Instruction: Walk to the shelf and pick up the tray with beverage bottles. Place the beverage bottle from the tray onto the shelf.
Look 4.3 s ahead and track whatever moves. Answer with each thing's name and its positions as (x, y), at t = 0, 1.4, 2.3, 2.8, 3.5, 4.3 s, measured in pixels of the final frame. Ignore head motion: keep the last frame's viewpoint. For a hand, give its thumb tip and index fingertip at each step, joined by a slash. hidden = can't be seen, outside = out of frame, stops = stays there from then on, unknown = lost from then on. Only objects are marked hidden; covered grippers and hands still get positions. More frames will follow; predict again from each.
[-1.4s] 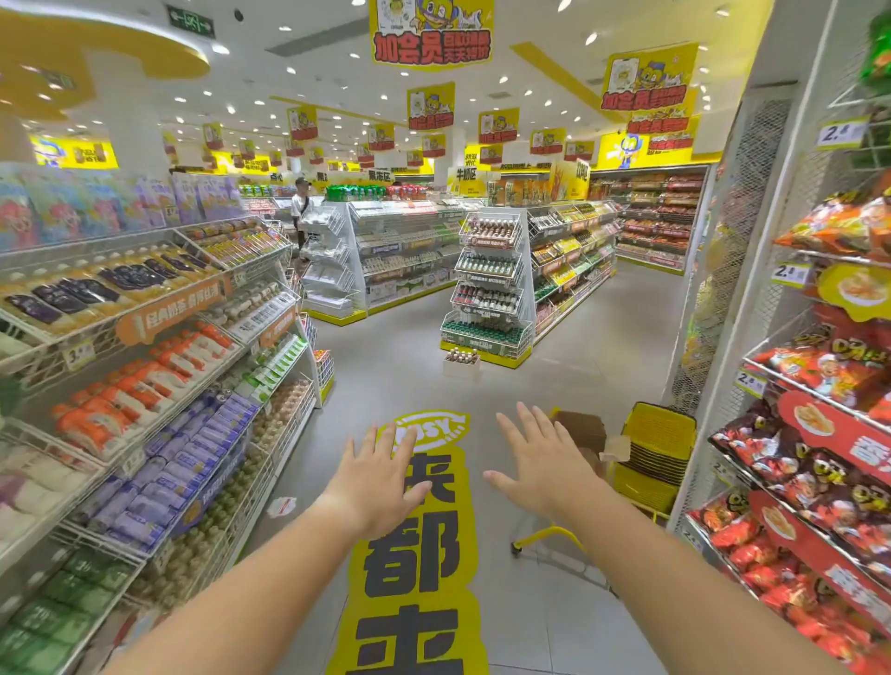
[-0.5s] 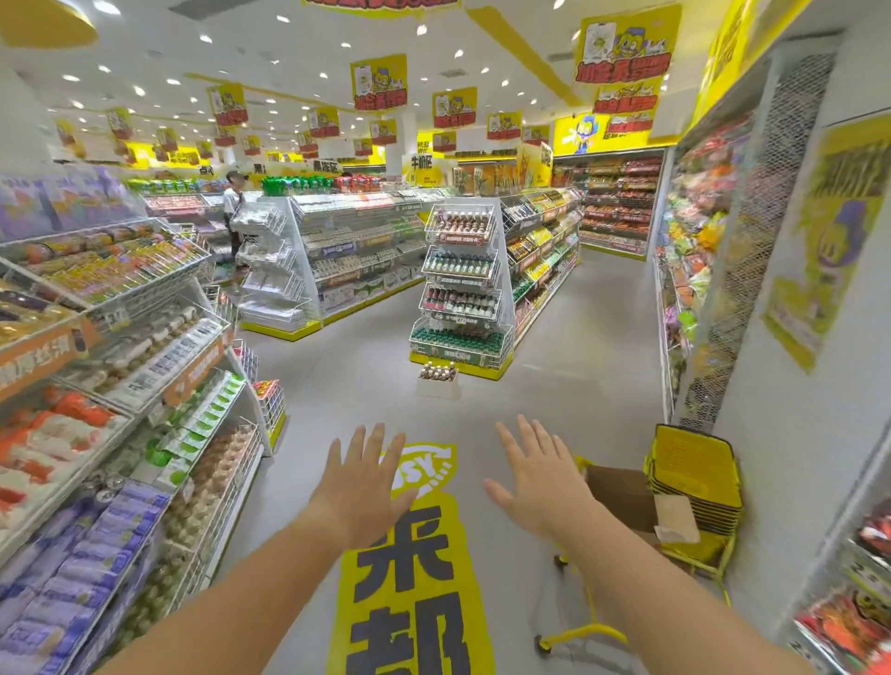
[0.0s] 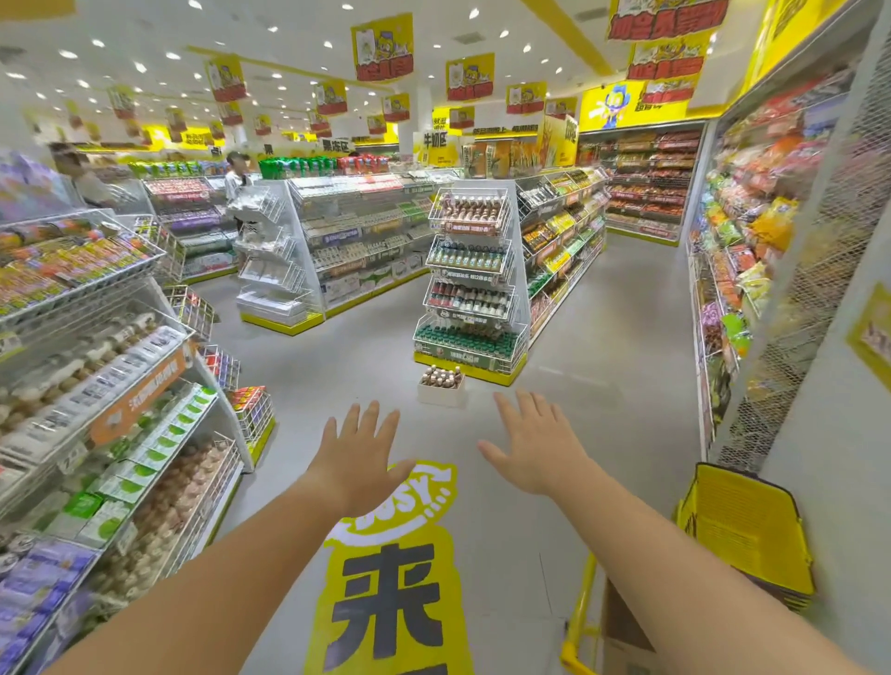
brown Nescafe coffee bottle: hidden hidden (430, 359) (430, 359) (428, 380) (427, 374)
brown Nescafe coffee bottle: hidden hidden (455, 359) (455, 359) (458, 377) (458, 368)
left hand: (411, 454)/(394, 404) (453, 286)/(443, 281) (439, 304)/(435, 298) (434, 338)/(430, 334) (426, 378)/(426, 375) (431, 374)/(428, 369)
right hand: (481, 437)/(500, 387) (477, 290)/(483, 277) (459, 297)/(463, 300) (455, 338)/(460, 334) (456, 380)/(459, 377) (455, 371)/(458, 368)

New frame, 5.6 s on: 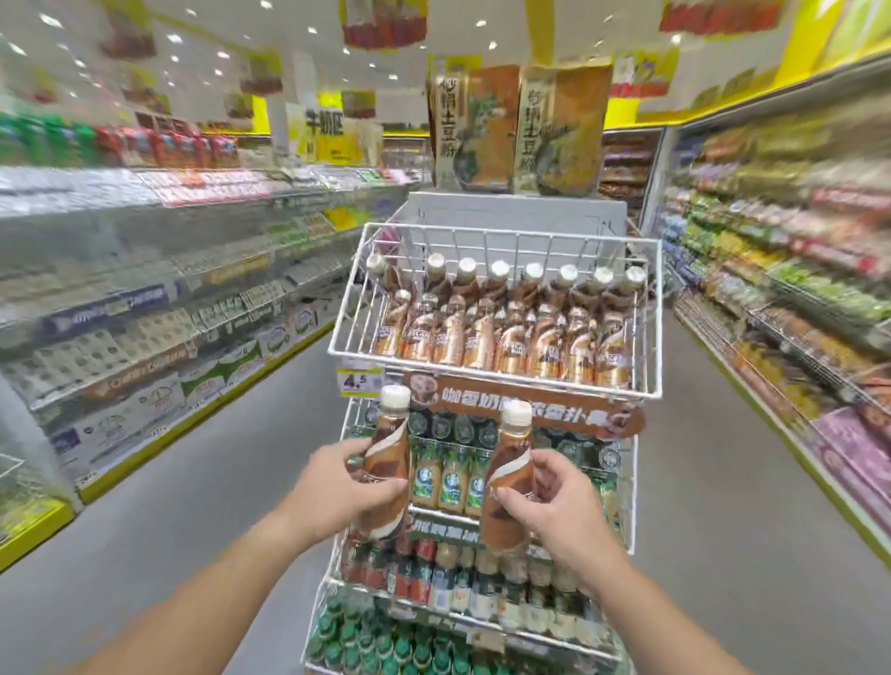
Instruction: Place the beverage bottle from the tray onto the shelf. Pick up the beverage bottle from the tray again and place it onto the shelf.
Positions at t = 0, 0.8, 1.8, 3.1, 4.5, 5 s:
brown Nescafe coffee bottle: (386, 466) (380, 289) (380, 315) stops
brown Nescafe coffee bottle: (510, 480) (466, 302) (417, 333) (406, 314) stops
left hand: (407, 486)/(395, 463) (399, 297)/(373, 275) (385, 317)/(372, 303) (362, 394)/(341, 370) outside outside
right hand: (495, 494)/(511, 466) (453, 295)/(464, 285) (405, 316)/(411, 326) (410, 414)/(430, 387) outside outside

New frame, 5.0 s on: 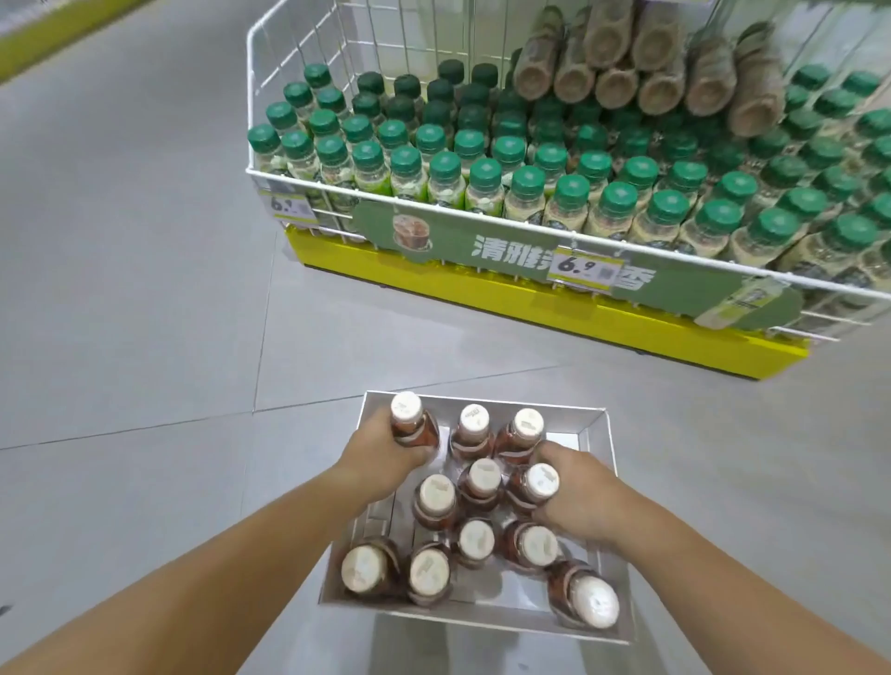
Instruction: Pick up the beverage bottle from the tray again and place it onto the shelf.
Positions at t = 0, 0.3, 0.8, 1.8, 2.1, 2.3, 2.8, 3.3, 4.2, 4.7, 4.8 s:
brown Nescafe coffee bottle: (412, 423) (415, 425) (360, 288) hidden hidden hidden hidden hidden hidden hidden hidden
brown Nescafe coffee bottle: (532, 487) (526, 485) (628, 343) hidden hidden hidden hidden hidden hidden hidden hidden
left hand: (434, 457)/(424, 434) (439, 452)/(424, 426) (394, 322)/(373, 292) unknown
right hand: (529, 506)/(520, 475) (529, 511)/(512, 476) (633, 375)/(612, 321) unknown

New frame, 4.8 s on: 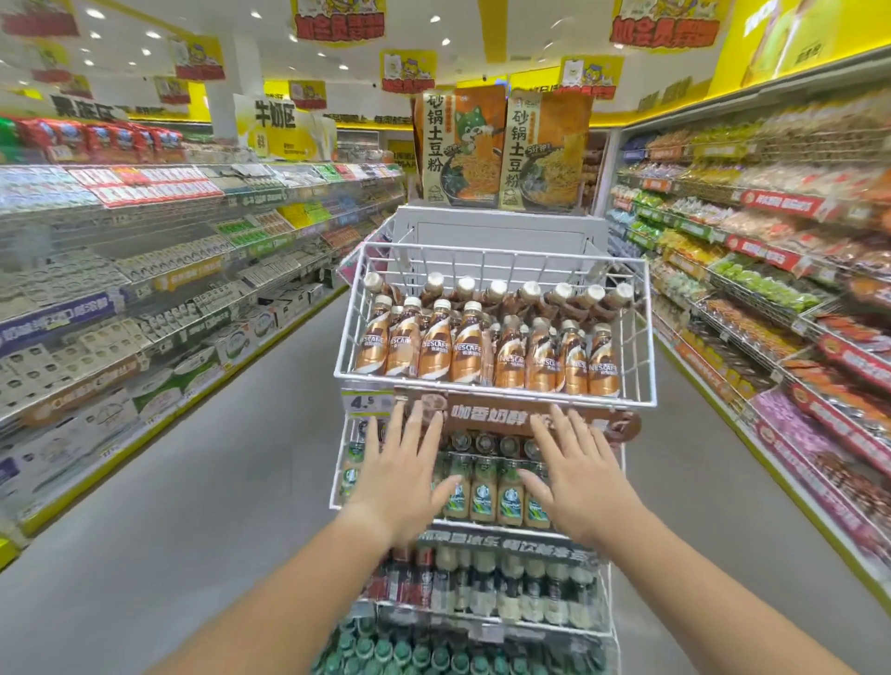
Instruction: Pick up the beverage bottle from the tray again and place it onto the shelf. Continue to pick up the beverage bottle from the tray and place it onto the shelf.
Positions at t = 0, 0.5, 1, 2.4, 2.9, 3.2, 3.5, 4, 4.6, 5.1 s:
brown Nescafe coffee bottle: outside outside outside outside outside outside outside (441, 415) (529, 297) (515, 331)
brown Nescafe coffee bottle: outside outside outside outside outside outside outside (563, 428) (586, 307) (550, 334)
left hand: (463, 472)/(437, 409) outside outside outside outside outside outside/(443, 674) (452, 414)/(454, 400) (530, 298)/(515, 277) (518, 332)/(505, 315)
right hand: (523, 464)/(535, 411) outside outside outside outside outside outside (552, 429)/(554, 420) (572, 301)/(577, 290) (538, 334)/(544, 332)

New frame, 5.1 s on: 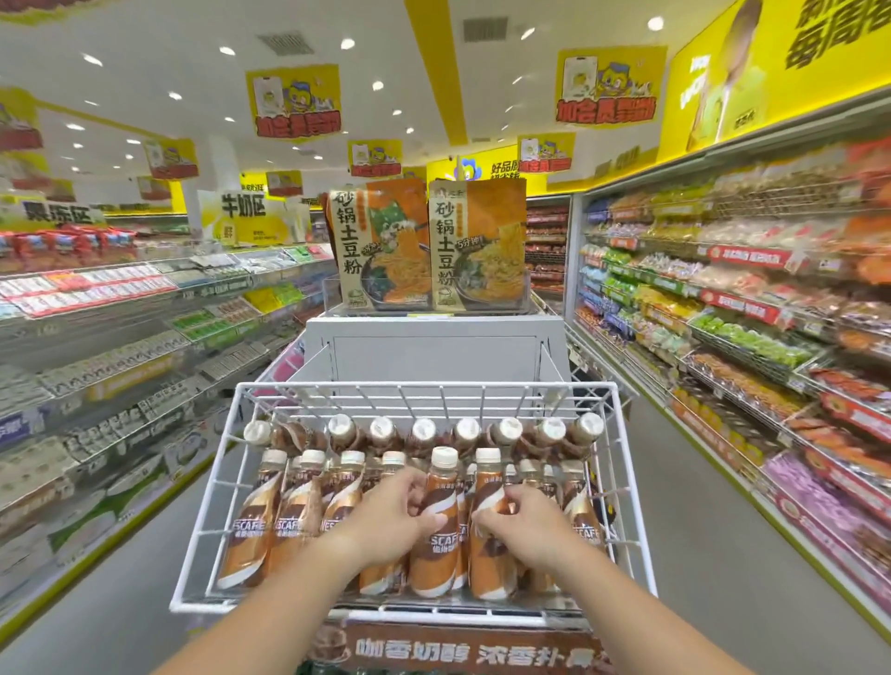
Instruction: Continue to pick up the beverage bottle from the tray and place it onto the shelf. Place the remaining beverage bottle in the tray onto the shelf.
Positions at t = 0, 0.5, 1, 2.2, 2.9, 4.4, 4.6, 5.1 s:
brown Nescafe coffee bottle: (490, 526) (478, 528) (476, 525) (477, 499) stops
left hand: (447, 515)/(432, 479) (439, 507)/(421, 500) (443, 514)/(416, 475) outside/(379, 666) outside outside outside outside
right hand: (477, 515)/(490, 501) (456, 506)/(490, 483) (457, 508)/(482, 509) outside outside outside outside outside

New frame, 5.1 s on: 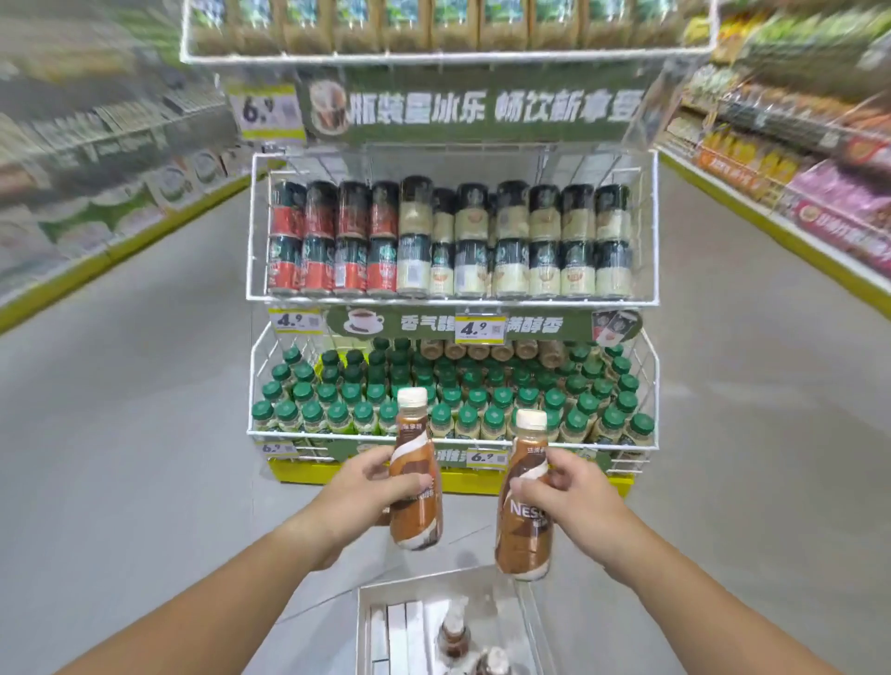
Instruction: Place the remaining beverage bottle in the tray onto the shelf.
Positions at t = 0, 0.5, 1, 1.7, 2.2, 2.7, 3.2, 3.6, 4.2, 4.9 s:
brown Nescafe coffee bottle: (414, 470) outside hidden outside outside outside outside outside outside hidden
brown Nescafe coffee bottle: (525, 497) outside hidden outside outside outside outside outside outside hidden
left hand: (425, 483)/(426, 468) outside unknown
right hand: (513, 490)/(513, 477) outside unknown

